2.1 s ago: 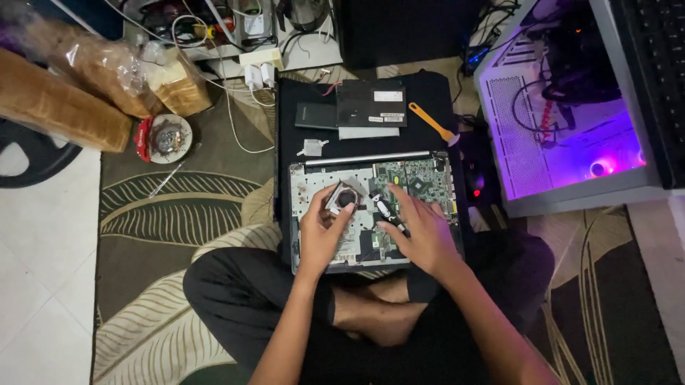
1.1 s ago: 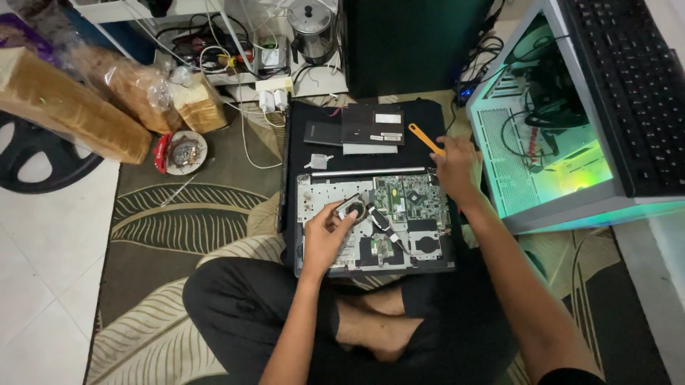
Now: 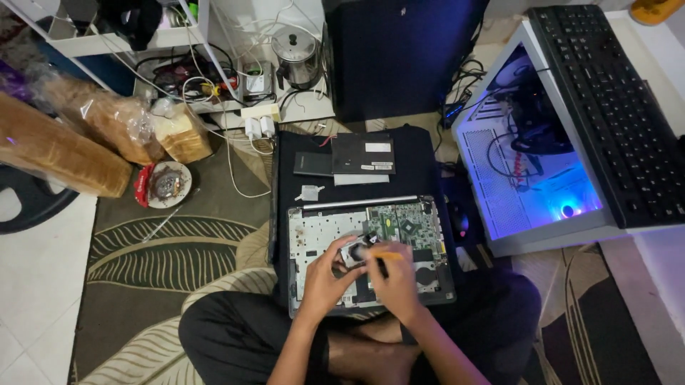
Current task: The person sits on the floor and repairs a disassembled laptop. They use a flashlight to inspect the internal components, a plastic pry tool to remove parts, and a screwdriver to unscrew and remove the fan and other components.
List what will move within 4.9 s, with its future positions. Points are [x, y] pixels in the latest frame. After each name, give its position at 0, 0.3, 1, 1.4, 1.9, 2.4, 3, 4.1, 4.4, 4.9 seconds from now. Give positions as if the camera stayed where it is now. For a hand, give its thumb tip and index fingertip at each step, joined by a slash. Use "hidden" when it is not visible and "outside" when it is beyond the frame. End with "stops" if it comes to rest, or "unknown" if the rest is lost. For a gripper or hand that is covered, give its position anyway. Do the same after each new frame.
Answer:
small laptop cooling fan: [354, 251] [353, 250] [357, 245] [353, 238] [350, 243] [354, 246] [354, 246] [340, 249] [341, 254] [343, 262]
orange-handled brush: [384, 255] [377, 244] [385, 229] [400, 231] [388, 234] [384, 243] [383, 241] [369, 247] [364, 244] [366, 251]
left hand: [367, 269]/[355, 236] [364, 266]/[357, 235] [361, 260]/[356, 228] [346, 246]/[344, 228] [338, 244]/[345, 225] [344, 243]/[352, 228] [343, 243]/[354, 229] [332, 245]/[337, 229] [328, 242]/[339, 239] [332, 242]/[343, 254]
right hand: [365, 254]/[367, 256] [364, 247]/[362, 243] [359, 232]/[361, 237] [381, 260]/[378, 209] [391, 240]/[389, 219] [369, 240]/[368, 235] [371, 245]/[372, 237] [359, 251]/[358, 239] [360, 249]/[357, 241] [368, 253]/[368, 255]

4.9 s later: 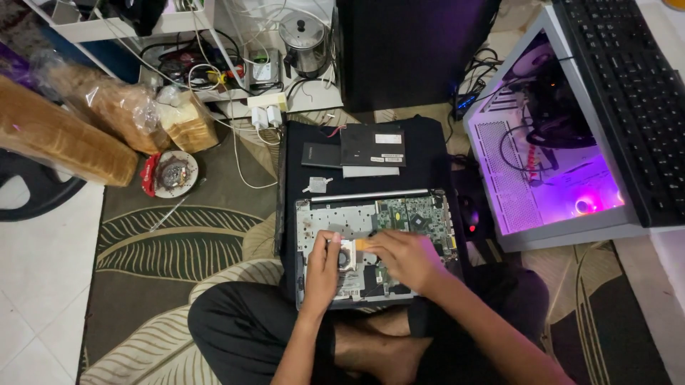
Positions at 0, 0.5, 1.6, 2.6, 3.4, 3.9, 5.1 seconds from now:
small laptop cooling fan: [345, 256] [341, 257] [344, 257] [346, 240] [352, 242] [353, 240] [335, 227]
orange-handled brush: [368, 246] [368, 263] [371, 268] [367, 244] [378, 232] [379, 236] [379, 249]
left hand: [334, 236]/[345, 248] [331, 237]/[342, 250] [332, 237]/[345, 251] [370, 247]/[346, 217] [375, 257]/[357, 218] [379, 260]/[355, 219] [339, 235]/[336, 212]
right hand: [370, 247]/[371, 249] [362, 262]/[364, 266] [368, 268]/[372, 268] [364, 264]/[366, 221] [358, 229]/[361, 234] [371, 236]/[371, 240] [362, 249]/[358, 249]

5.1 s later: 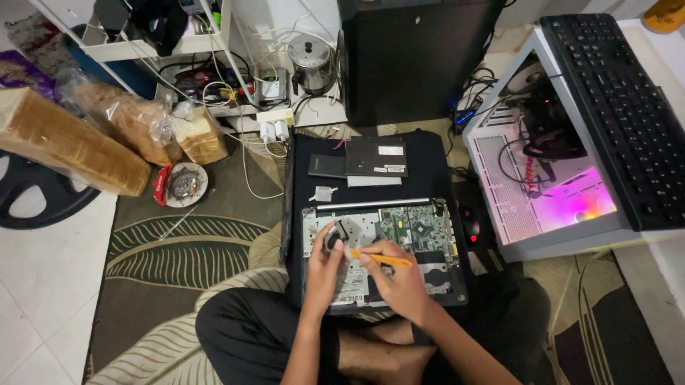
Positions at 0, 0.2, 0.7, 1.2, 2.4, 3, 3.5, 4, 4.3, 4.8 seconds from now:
small laptop cooling fan: [336, 236] [335, 236] [362, 248] [364, 252] [375, 271] [367, 280] [378, 266] [369, 274] [358, 257] [318, 187]
orange-handled brush: [379, 258] [370, 269] [376, 284] [388, 272] [418, 262] [417, 250] [428, 245] [419, 242] [384, 249] [322, 199]
left hand: [341, 244]/[338, 223] [323, 242]/[352, 228] [343, 237]/[373, 226] [343, 242]/[372, 224] [359, 268]/[390, 249] [341, 268]/[369, 276] [349, 246]/[378, 278] [338, 253]/[367, 279] [335, 256]/[352, 254] [358, 254]/[359, 252]
right hand: [363, 258]/[359, 257] [349, 266]/[343, 262] [361, 281]/[360, 285] [379, 268]/[374, 274] [400, 257]/[397, 262] [400, 256]/[395, 259] [413, 244]/[408, 249] [415, 249]/[399, 266] [364, 259]/[374, 261] [331, 195]/[321, 188]

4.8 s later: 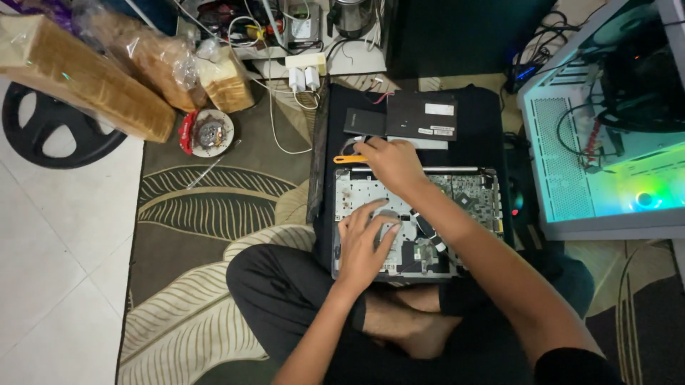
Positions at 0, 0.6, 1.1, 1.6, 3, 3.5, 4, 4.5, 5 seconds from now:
orange-handled brush: [358, 159] [392, 164] [445, 195] [452, 197] stops
black and white screwdriver: [426, 228] [426, 228] [426, 228] [428, 226] [543, 237] [530, 240] [531, 245] stops
right hand: [368, 156]/[357, 147] [386, 178]/[389, 161] [443, 201]/[448, 185] [421, 234]/[433, 221] [521, 240]/[575, 229] [510, 247]/[557, 235] [506, 246]/[545, 237] [502, 249]/[542, 244] [506, 252]/[555, 247]

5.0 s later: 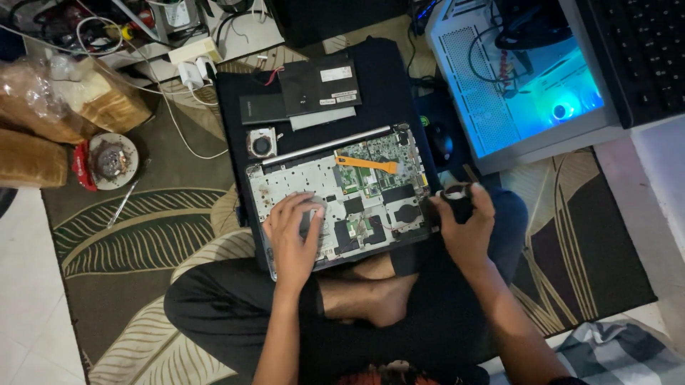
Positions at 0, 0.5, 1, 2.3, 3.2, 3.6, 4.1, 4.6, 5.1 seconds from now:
black and white screwdriver: [455, 191] [456, 189] [459, 186] [470, 180] [456, 188] [465, 186] [383, 210] [360, 205] [387, 202]
left hand: [322, 211]/[322, 209] [320, 210]/[322, 209] [321, 211]/[322, 210] [313, 209]/[315, 208] [319, 212]/[319, 208] [318, 211]/[318, 206] [330, 223]/[327, 212] [320, 224]/[322, 222] [295, 215]/[299, 217]
right hand: [438, 201]/[476, 186] [434, 200]/[478, 180] [441, 195]/[479, 178] [450, 189]/[509, 171] [439, 197]/[482, 176] [449, 195]/[491, 175] [360, 229]/[412, 193] [351, 219]/[392, 187] [373, 214]/[414, 182]

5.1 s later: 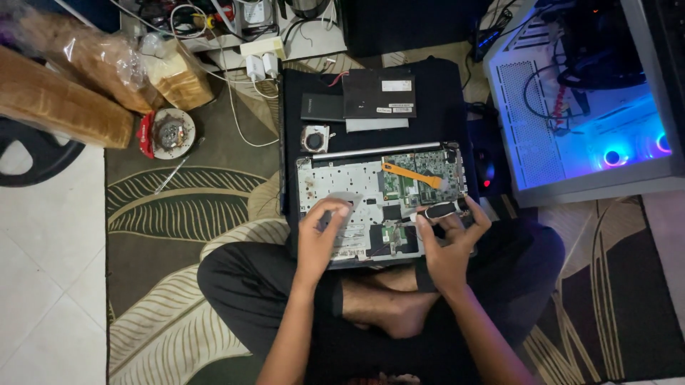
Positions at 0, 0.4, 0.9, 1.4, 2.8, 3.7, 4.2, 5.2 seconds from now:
black and white screwdriver: [439, 211] [434, 213] [428, 214] [427, 213] [422, 215] [385, 229] [382, 232] [380, 234]
left hand: [345, 208]/[349, 211] [344, 203]/[347, 202] [370, 100]/[366, 100] [371, 99]/[369, 100] [416, 217]/[423, 205] [356, 218]/[359, 207] [356, 220]/[360, 211] [359, 223]/[363, 213]
right hand: [419, 221]/[468, 197] [416, 223]/[464, 195] [416, 225]/[457, 200] [417, 224]/[454, 202] [408, 237]/[419, 221] [377, 238]/[400, 208] [380, 243]/[395, 218] [382, 245]/[393, 220]

